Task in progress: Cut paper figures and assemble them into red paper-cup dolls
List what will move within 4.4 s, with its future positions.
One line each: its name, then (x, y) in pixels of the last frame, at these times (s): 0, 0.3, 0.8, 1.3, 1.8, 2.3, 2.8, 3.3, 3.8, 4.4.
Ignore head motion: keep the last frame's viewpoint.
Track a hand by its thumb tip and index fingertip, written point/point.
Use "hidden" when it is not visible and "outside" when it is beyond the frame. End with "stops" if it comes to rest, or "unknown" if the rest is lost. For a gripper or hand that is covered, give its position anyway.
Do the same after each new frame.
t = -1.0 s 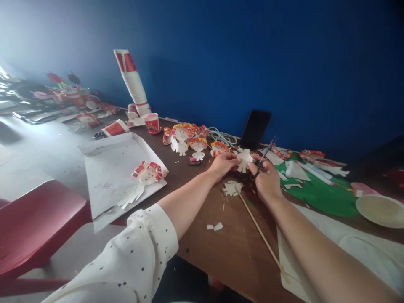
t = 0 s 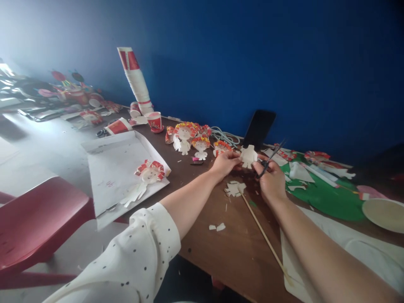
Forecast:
black-handled scissors: (268, 161) (269, 161) (267, 162) (262, 163) (278, 171) (282, 170) (281, 173) (272, 166) (272, 166) hidden
black pen: hidden hidden hidden hidden (266, 181) (266, 181) (266, 181) (266, 181) (262, 171) (273, 163)
right hand: (254, 162)/(257, 156) (254, 162)/(257, 156) (254, 162)/(256, 155) (250, 162)/(257, 159) (273, 175)/(282, 168) (286, 178)/(286, 175) (291, 183)/(288, 181) (268, 182)/(269, 180) (264, 177)/(260, 168) (272, 171)/(271, 165)

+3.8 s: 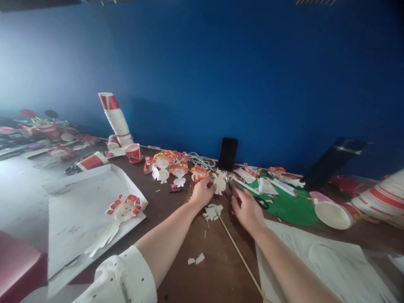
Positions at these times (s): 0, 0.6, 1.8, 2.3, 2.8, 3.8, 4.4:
white paper doll body: (220, 183) (219, 183) (223, 187) (230, 188) stops
black pen: (233, 191) (240, 182) (245, 192) (248, 193) (247, 195) stops
left hand: (215, 185)/(214, 185) (215, 185)/(214, 184) (216, 187)/(217, 181) (223, 189)/(224, 182) stops
right hand: (235, 196)/(232, 188) (240, 190)/(240, 184) (239, 190)/(238, 184) stops

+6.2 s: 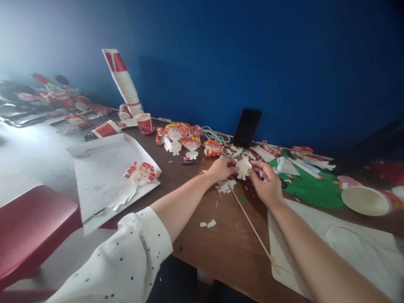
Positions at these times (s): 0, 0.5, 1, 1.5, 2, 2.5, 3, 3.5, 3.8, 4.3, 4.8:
white paper doll body: (243, 167) (239, 166) (236, 169) (236, 162) (239, 168) (242, 167) (236, 169) (236, 169) (236, 172) (235, 168) (237, 167)
second white paper doll body: (226, 186) (226, 186) (225, 186) (235, 168) hidden hidden hidden hidden hidden (260, 176) (260, 176)
black pen: (261, 172) (262, 173) (261, 174) (264, 172) (260, 173) (260, 174) (269, 169) (273, 164) (254, 176) (240, 178) (240, 178)
left hand: (238, 169)/(237, 168) (233, 163)/(233, 161) (231, 186)/(225, 180) (235, 159)/(231, 161) (237, 172)/(234, 174) (239, 173)/(236, 176) (219, 160)/(219, 159) (235, 167)/(229, 164) (235, 169)/(232, 167) (231, 163)/(230, 163) (231, 162)/(232, 161)
right hand: (249, 169)/(251, 162) (251, 169)/(253, 161) (250, 169)/(251, 162) (254, 166)/(253, 160) (248, 170)/(250, 161) (248, 170)/(250, 161) (260, 167)/(264, 160) (266, 168)/(262, 157) (256, 177)/(250, 165) (289, 165)/(289, 158) (278, 164)/(280, 167)

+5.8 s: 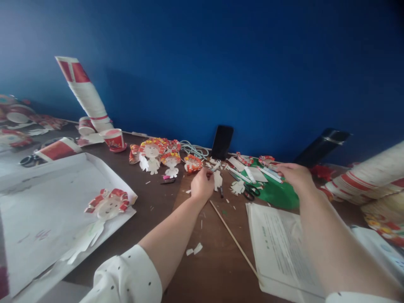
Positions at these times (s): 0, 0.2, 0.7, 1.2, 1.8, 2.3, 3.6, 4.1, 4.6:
white paper doll body: (217, 180) (217, 180) (217, 180) (217, 182) (216, 182) (216, 181) (215, 195) stops
blue and white glue stick: (273, 173) (273, 173) (273, 173) (273, 173) (273, 173) (273, 173) (237, 179) (231, 179) (223, 182)
left hand: (212, 176)/(212, 174) (211, 176)/(212, 174) (212, 176)/(212, 174) (212, 177)/(212, 175) (212, 178)/(211, 175) (211, 178)/(211, 175) (211, 188)/(212, 184) (214, 183)/(216, 181) (220, 186)/(219, 179)

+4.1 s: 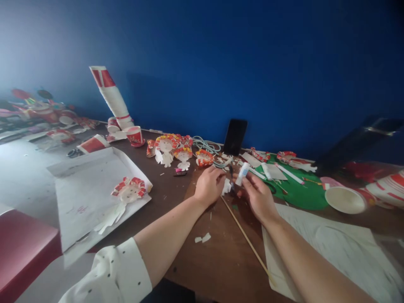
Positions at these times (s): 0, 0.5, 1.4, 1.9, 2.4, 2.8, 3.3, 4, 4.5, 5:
white paper doll body: (227, 186) (227, 187) (227, 188) (222, 188) (218, 185) (219, 186) (225, 201) stops
blue and white glue stick: (242, 173) (233, 176) (230, 177) (293, 174) (297, 178) (300, 182) stops
white glue tube: (291, 174) (291, 174) (291, 174) (281, 169) (271, 163) (262, 158) (248, 170) (242, 174) (242, 177) (246, 176)
paper doll head with red and yellow headdress: (205, 157) (205, 157) (205, 157) (205, 157) (205, 157) (205, 157) (205, 157) (206, 162) (207, 162) (224, 171)
left hand: (224, 177)/(227, 176) (230, 180)/(230, 173) (229, 175)/(225, 178) (218, 176)/(219, 176) (228, 187)/(219, 180) (224, 179)/(220, 180) (204, 168)/(198, 156) (207, 168)/(206, 162) (210, 170)/(209, 165) (223, 175)/(225, 169)
right hand: (243, 178)/(238, 171) (236, 184)/(234, 174) (232, 187)/(230, 179) (290, 172)/(294, 165) (265, 172)/(269, 174) (252, 164)/(257, 164) (238, 174)/(242, 177) (234, 177)/(237, 179) stops

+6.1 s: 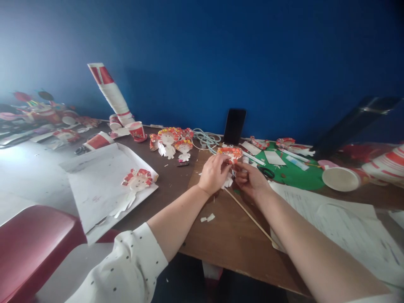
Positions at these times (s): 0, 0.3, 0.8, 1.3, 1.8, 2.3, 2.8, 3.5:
white glue tube: (245, 161) (244, 161) (245, 160) hidden hidden hidden (248, 170) (252, 163)
paper doll head with red and yellow headdress: (230, 153) (231, 156) (231, 155) (240, 151) (238, 153) (237, 153) (235, 158) (235, 174)
left hand: (230, 165)/(231, 159) (231, 166)/(233, 163) (237, 169)/(238, 162) (229, 164)/(230, 158) (230, 164)/(233, 160) (232, 165)/(235, 162) (226, 160)/(229, 159) (229, 166)/(230, 169)
right hand: (236, 164)/(237, 163) (234, 163)/(238, 164) (236, 164)/(240, 163) (247, 161)/(250, 160) (244, 162)/(247, 161) (245, 163)/(248, 162) (245, 154)/(244, 162) (244, 162)/(244, 161)

